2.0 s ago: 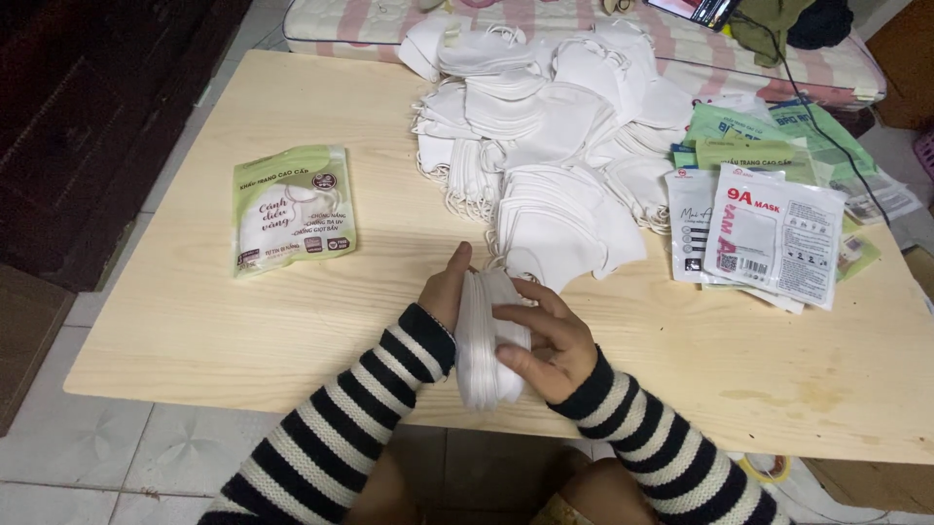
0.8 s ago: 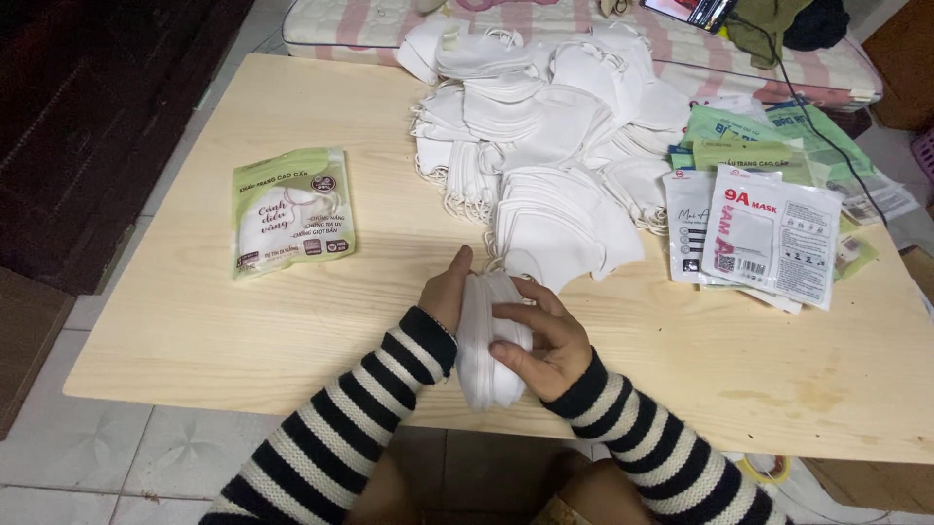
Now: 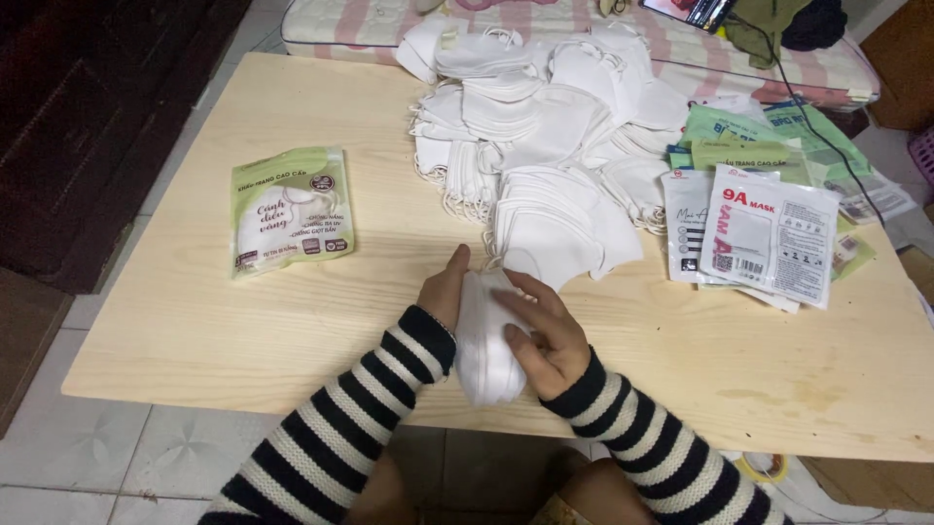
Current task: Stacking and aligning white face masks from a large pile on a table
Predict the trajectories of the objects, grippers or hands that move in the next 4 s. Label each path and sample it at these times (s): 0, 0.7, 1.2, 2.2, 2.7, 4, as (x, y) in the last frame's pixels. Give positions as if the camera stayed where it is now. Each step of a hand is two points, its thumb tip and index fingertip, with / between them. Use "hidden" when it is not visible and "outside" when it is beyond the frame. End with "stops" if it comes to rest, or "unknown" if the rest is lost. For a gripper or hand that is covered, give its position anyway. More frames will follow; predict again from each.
thick stack of white masks: (489, 335) (490, 333) (511, 323) (470, 281) (444, 286) (548, 319)
white 9A mask pouch: (769, 236) (769, 236) (769, 236) (750, 226) (728, 235) (437, 351)
left hand: (473, 240)/(470, 269) (468, 239)/(466, 266) (516, 320)/(513, 271) (471, 268)/(457, 264) (443, 272)/(429, 272) (492, 293)/(468, 279)
right hand: (507, 328)/(496, 294) (488, 352)/(524, 264) (529, 322)/(537, 258) (700, 276)/(706, 265) (678, 261)/(686, 255) (558, 324)/(561, 292)

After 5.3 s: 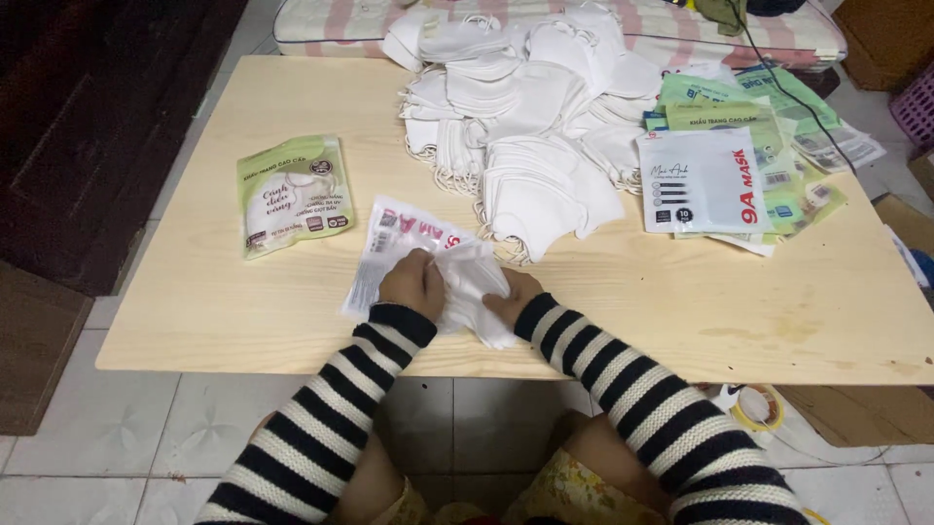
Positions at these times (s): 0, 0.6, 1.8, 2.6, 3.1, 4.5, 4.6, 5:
white 9A mask pouch: (409, 262) (439, 272) (430, 230) (434, 194) (362, 177) stops
left hand: (433, 267)/(431, 263) (485, 304)/(487, 284) (404, 209)/(395, 222) (566, 281)/(566, 246) (544, 274)/(546, 251) (444, 237)/(452, 232) (438, 239)/(447, 235) (446, 244)/(457, 240)
right hand: (480, 297)/(485, 275) (462, 286)/(467, 271) (467, 275)/(483, 229) (453, 221)/(465, 211) (501, 189)/(507, 175) (467, 255)/(470, 233) (497, 219)/(502, 197) (520, 221)/(528, 210)

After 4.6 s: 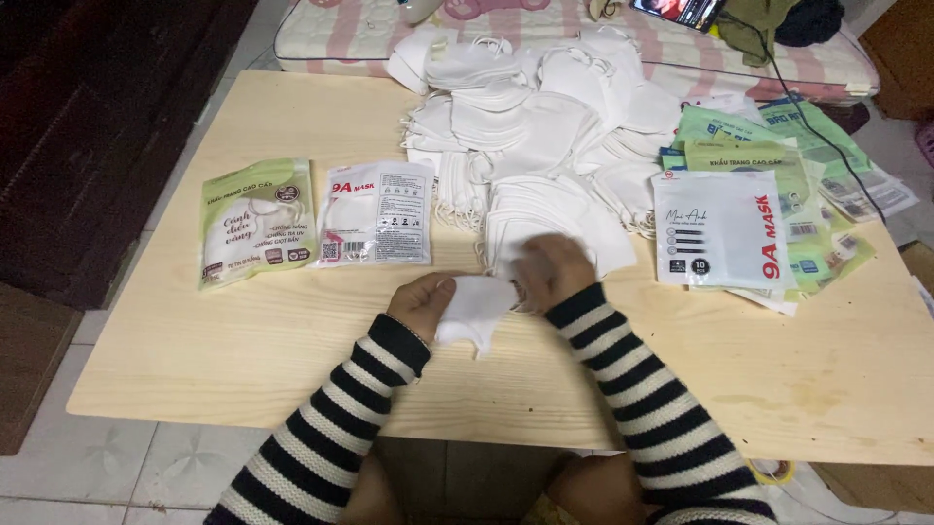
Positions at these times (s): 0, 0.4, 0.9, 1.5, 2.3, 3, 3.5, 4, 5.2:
small stack of white masks: (474, 311) (480, 320) (463, 299) (486, 322) (481, 322) (464, 308) (485, 322) stops
white face mask: hidden (548, 249) (538, 257) (493, 321) hidden hidden hidden hidden hidden
white face mask: hidden hidden hidden hidden (541, 252) (533, 291) (491, 315) hidden hidden
white face mask: hidden hidden hidden hidden hidden hidden hidden (538, 247) (489, 311)
left hand: (454, 280)/(464, 275) (463, 286)/(474, 281) (439, 273)/(449, 268) (460, 282)/(471, 280) (469, 288)/(473, 287) (447, 279)/(451, 277) (467, 283)/(471, 279) (473, 290)/(475, 285) (452, 276)/(461, 271)
right hand: (518, 261)/(524, 237) (541, 260)/(550, 249) (548, 256)/(564, 233) (497, 292)/(499, 293) (544, 265)/(556, 234) (547, 259)/(555, 247) (494, 288)/(503, 285) (542, 263)/(557, 231) (493, 290)/(501, 290)

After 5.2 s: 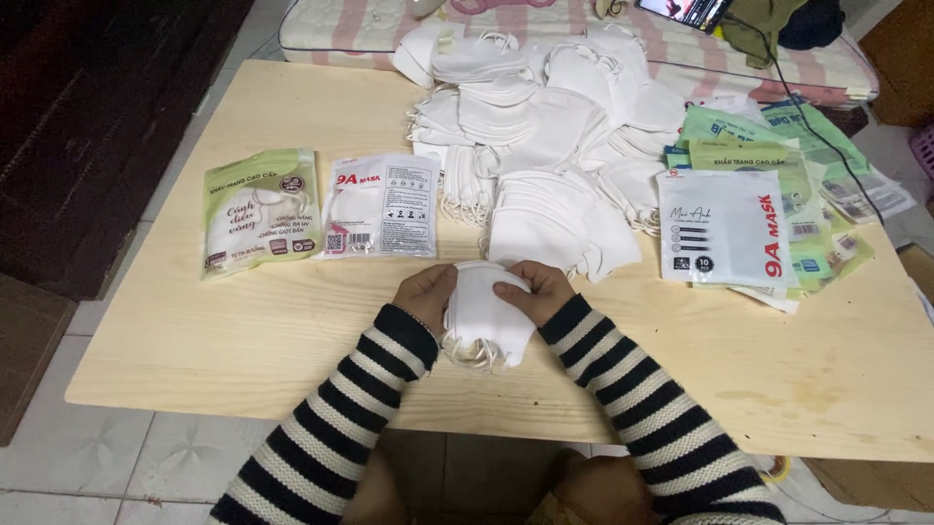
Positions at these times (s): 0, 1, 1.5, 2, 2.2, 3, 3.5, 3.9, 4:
white face mask: hidden (533, 249) (526, 283) (494, 306) hidden hidden hidden hidden hidden
white face mask: hidden hidden hidden hidden hidden (539, 235) (492, 299) hidden hidden
left hand: (456, 271)/(464, 266) (463, 280)/(465, 277) (462, 279)/(464, 271) (469, 274)/(469, 267) (464, 278)/(465, 267) (461, 289)/(475, 280) (475, 268)/(473, 278) stops
right hand: (496, 285)/(504, 285) (553, 249)/(562, 243) (550, 262)/(554, 256) (511, 288)/(516, 283) (534, 260)/(537, 244) (571, 234)/(584, 231) (506, 289)/(516, 280) (551, 249)/(562, 226) (554, 247)/(567, 224)

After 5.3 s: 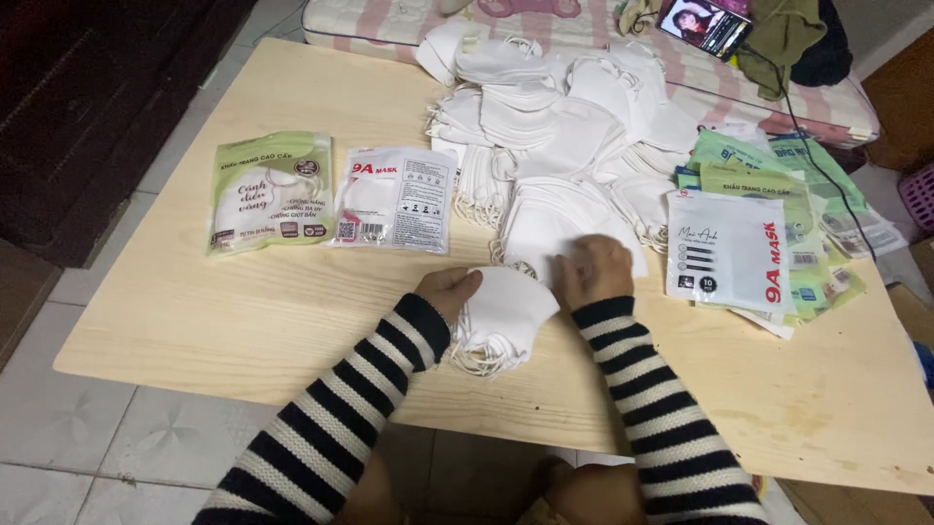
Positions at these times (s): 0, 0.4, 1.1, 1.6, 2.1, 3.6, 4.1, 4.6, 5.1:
white face mask: hidden (545, 240) (506, 299) hidden hidden hidden hidden hidden hidden
white face mask: hidden hidden hidden hidden hidden (558, 234) (513, 296) hidden hidden
left hand: (485, 264)/(481, 290) (477, 278)/(474, 286) (476, 254)/(479, 270) (477, 277)/(476, 288) (472, 291)/(489, 281) (478, 267)/(479, 264) (476, 262)/(480, 255) (483, 267)/(484, 260) (480, 269)/(483, 269)
right hand: (560, 254)/(577, 243) (583, 252)/(595, 247) (535, 283)/(544, 281) (564, 254)/(591, 234) (595, 236)/(603, 237) (595, 238)/(608, 236) (543, 287)/(554, 284) (560, 249)/(583, 226) (565, 247)/(573, 245)

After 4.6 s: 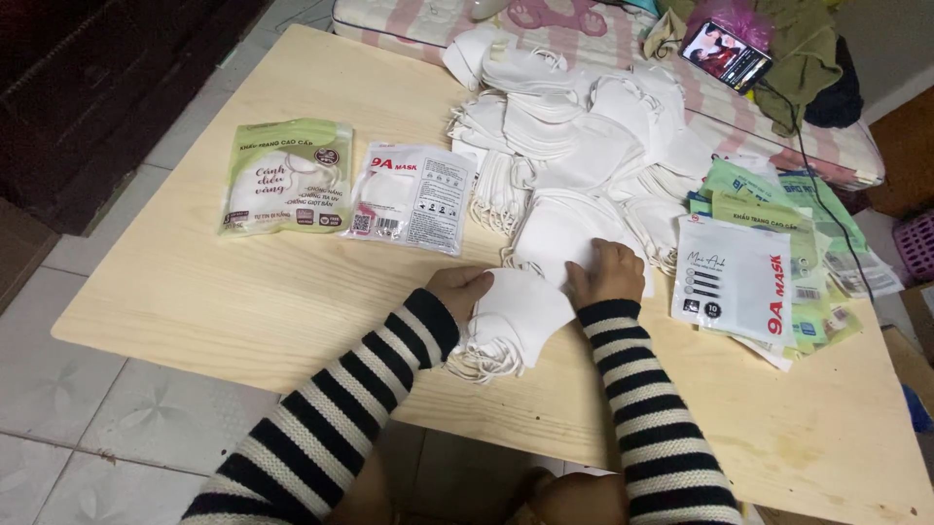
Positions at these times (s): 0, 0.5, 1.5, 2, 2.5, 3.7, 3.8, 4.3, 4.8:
white face mask: (560, 245) (558, 245) (516, 310) hidden hidden hidden hidden hidden hidden
left hand: (498, 274)/(498, 266) (493, 275)/(495, 275) (487, 274)/(494, 273) (498, 277)/(500, 281) (487, 279)/(489, 289) (496, 284)/(496, 288) (496, 286)/(497, 294) (496, 287)/(491, 282) (493, 286)/(488, 283)
right hand: (573, 262)/(598, 242) (578, 261)/(586, 260) (544, 319)/(551, 305) (575, 267)/(602, 248) (587, 260)/(596, 255) (583, 261)/(613, 246) (592, 259)/(604, 258) (580, 268)/(598, 263) (631, 257)/(635, 252)

